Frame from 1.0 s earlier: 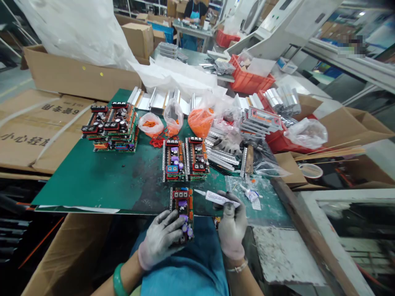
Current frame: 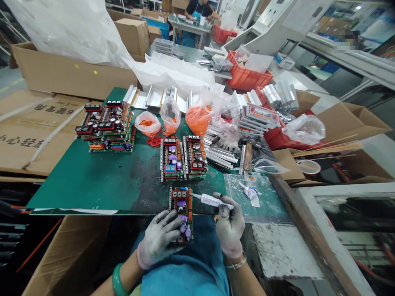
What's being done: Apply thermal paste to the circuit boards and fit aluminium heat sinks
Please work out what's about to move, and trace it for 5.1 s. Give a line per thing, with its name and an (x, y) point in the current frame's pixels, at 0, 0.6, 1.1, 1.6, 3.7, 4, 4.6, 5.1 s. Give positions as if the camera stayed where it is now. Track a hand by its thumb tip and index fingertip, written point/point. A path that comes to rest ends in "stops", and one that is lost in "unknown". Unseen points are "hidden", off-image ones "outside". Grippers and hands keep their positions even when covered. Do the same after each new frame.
white thermal paste tube: (213, 201) (214, 210) (214, 219) (214, 222) hidden (240, 205) (199, 192) (185, 195)
circuit board with purple capacitors: (181, 214) (181, 214) (182, 214) (182, 214) (140, 168) stops
circuit board with purple capacitors and blue terminals: (172, 159) (172, 159) (172, 159) (172, 159) (167, 162) (172, 204) (181, 217) (182, 217)
left hand: (186, 245)/(184, 236) (186, 244)/(183, 236) (186, 244)/(182, 235) (185, 244)/(183, 235) (165, 182)/(167, 170) (171, 229)/(171, 217) (188, 245)/(181, 215) (186, 241)/(181, 216)
right hand: (223, 206)/(220, 199) (224, 215)/(221, 208) (225, 226)/(222, 218) (225, 229)/(222, 223) unknown

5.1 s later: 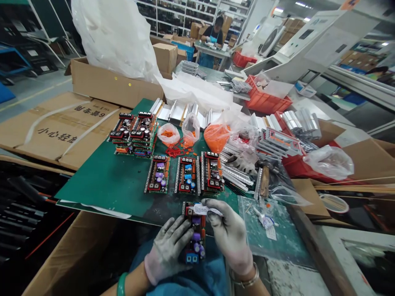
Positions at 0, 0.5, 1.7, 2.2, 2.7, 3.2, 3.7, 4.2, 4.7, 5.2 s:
white thermal paste tube: (204, 210) (219, 226) (221, 254) (215, 263) (220, 290) (190, 283) (246, 256) (230, 217) (228, 222) (229, 228)
left hand: (194, 260)/(193, 231) (197, 261)/(194, 230) (198, 262)/(195, 230) (197, 260)/(195, 230) (198, 261)/(195, 229) (200, 262)/(196, 230) (200, 263)/(201, 246) (195, 263)/(197, 251) stops
right hand: (212, 212)/(206, 205) (228, 236)/(223, 228) (234, 256)/(227, 247) (229, 280)/(218, 261) outside outside (263, 264)/(259, 252) (241, 222)/(236, 216) (238, 228)/(234, 220) (240, 236)/(236, 227)

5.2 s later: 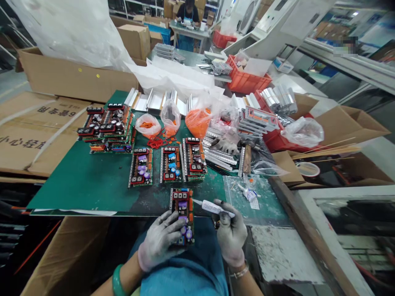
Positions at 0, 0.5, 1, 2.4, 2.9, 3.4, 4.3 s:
white thermal paste tube: (214, 208) (214, 219) (217, 224) hidden hidden (215, 202) (175, 196)
circuit board with purple capacitors and blue terminals: (182, 216) (182, 216) (182, 216) (136, 171) (136, 166) stops
circuit board with blue capacitors: (172, 164) (172, 164) (172, 164) hidden (169, 167) (174, 214) (175, 216)
left hand: (188, 247)/(184, 236) (187, 248)/(185, 235) (187, 247)/(184, 235) (135, 190)/(135, 181) (170, 185)/(169, 180) (179, 244)/(171, 218) (178, 236)/(173, 218)
right hand: (223, 213)/(220, 206) (224, 227)/(220, 219) (227, 232)/(224, 224) unknown

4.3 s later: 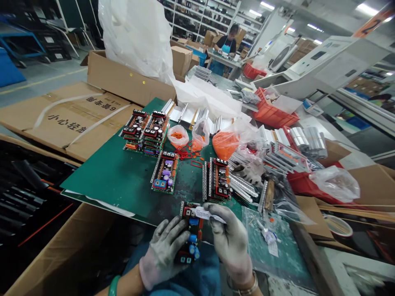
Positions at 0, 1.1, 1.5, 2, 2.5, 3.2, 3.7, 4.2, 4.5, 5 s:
white thermal paste tube: (206, 215) (186, 225) (219, 245) (205, 261) (203, 262) (212, 266) (213, 288) (187, 286) (199, 288) (231, 222)
circuit board with blue capacitors: (190, 233) (191, 222) (191, 232) (191, 231) (191, 231) (192, 230) (192, 231) (192, 232) (192, 231) (190, 229)
left hand: (191, 257)/(190, 235) (185, 253)/(187, 231) (191, 258)/(191, 232) (191, 257)/(191, 232) (191, 257)/(191, 232) (194, 258)/(192, 232) (192, 259)/(191, 231) (193, 258)/(192, 231) (193, 258)/(192, 231) (193, 264)/(188, 253)
right hand: (215, 218)/(208, 211) (183, 253)/(173, 247) (230, 259)/(223, 247) (218, 277)/(208, 262) (217, 279)/(206, 264) (227, 285)/(216, 267) outside outside outside (243, 229)/(239, 222)

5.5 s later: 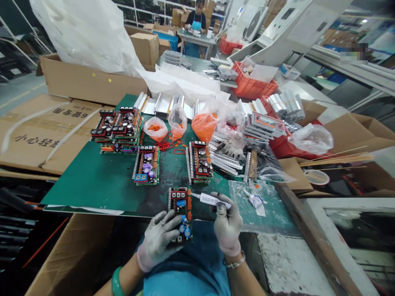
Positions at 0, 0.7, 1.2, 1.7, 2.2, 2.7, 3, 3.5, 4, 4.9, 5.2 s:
white thermal paste tube: (210, 200) (212, 206) (212, 217) (213, 220) (213, 228) (220, 225) (255, 199) (248, 213) stops
circuit board with blue capacitors: (180, 214) (180, 214) (180, 214) (180, 215) (181, 215) (180, 214) (179, 202) (178, 200) (178, 201) stops
left hand: (185, 241)/(180, 236) (184, 241)/(182, 235) (184, 241)/(182, 234) (184, 241)/(182, 235) (185, 243)/(182, 234) (181, 239)/(181, 234) (177, 223)/(181, 217) (176, 222)/(177, 215) (177, 222)/(179, 216) (178, 224)/(177, 220) (179, 226)/(177, 219)
right hand: (219, 203)/(218, 196) (220, 210)/(218, 203) (221, 224)/(219, 217) (222, 229)/(219, 221) (223, 235)/(220, 227) (234, 230)/(231, 223) (269, 199)/(267, 195) (227, 168)/(228, 168) (226, 152)/(229, 159) (196, 198)/(195, 198) (194, 198)/(192, 198)

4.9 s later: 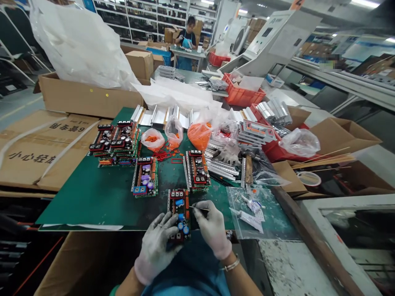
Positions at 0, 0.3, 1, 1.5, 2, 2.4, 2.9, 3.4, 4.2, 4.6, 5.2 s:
white thermal paste tube: (249, 220) (249, 220) (249, 220) (249, 220) (249, 220) (249, 220) (249, 220) (249, 220) (249, 220) (251, 219) (268, 202)
circuit board with blue capacitors: (179, 215) (178, 214) (177, 215) (178, 215) (178, 216) (178, 215) (178, 214) (176, 219) (141, 175) (143, 169) (143, 169)
thin metal pick tool: (201, 209) (199, 208) (196, 211) (198, 208) (195, 203) (191, 206) (196, 206) hidden hidden hidden hidden
left hand: (179, 236)/(178, 231) (181, 237)/(178, 230) (180, 238)/(180, 232) (180, 238)/(180, 232) (179, 238)/(180, 232) (180, 238)/(181, 233) (179, 238)/(180, 234) (179, 240)/(179, 234) (140, 191)/(140, 182) (169, 198)/(165, 181) (193, 183)/(203, 171)
right hand: (197, 208)/(195, 207) (194, 207)/(192, 208) (193, 209)/(189, 210) (193, 207)/(190, 207) (196, 203)/(190, 201) (191, 204)/(185, 203) (192, 202)/(187, 201) (273, 193)/(272, 194) (262, 187)/(257, 181) (260, 221)/(256, 211) (274, 215)/(269, 201)

